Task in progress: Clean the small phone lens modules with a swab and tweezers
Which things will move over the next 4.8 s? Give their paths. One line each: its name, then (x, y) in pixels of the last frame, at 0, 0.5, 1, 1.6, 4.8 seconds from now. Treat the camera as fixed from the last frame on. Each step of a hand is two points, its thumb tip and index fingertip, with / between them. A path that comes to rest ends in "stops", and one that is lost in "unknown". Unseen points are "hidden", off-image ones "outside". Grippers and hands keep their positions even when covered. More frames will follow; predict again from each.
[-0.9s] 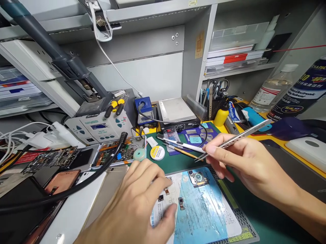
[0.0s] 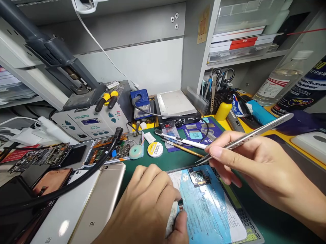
metal tweezers: (241, 140) (232, 148) (212, 166) (207, 167) (211, 165)
small phone lens module: (181, 204) (177, 202) (176, 200) (176, 201) hidden
left hand: (174, 211)/(177, 205) (171, 205)/(175, 202) (170, 201)/(173, 200) (171, 201)/(173, 201) unknown
right hand: (211, 152)/(213, 158) (200, 163)/(206, 173) (194, 181)/(188, 184) (191, 184)/(192, 196) (196, 170)/(195, 197)

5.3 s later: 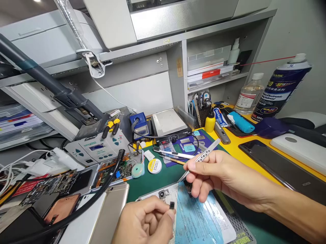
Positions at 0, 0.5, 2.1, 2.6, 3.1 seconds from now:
metal tweezers: (199, 159) (203, 152) (253, 102) (259, 97) outside
white cleaning cloth: (231, 119) (231, 119) hidden hidden (240, 140)
right hand: (185, 168)/(188, 182) (188, 156)/(190, 171) (239, 108)/(242, 113) (244, 103)/(245, 108) (295, 101)/(289, 113)

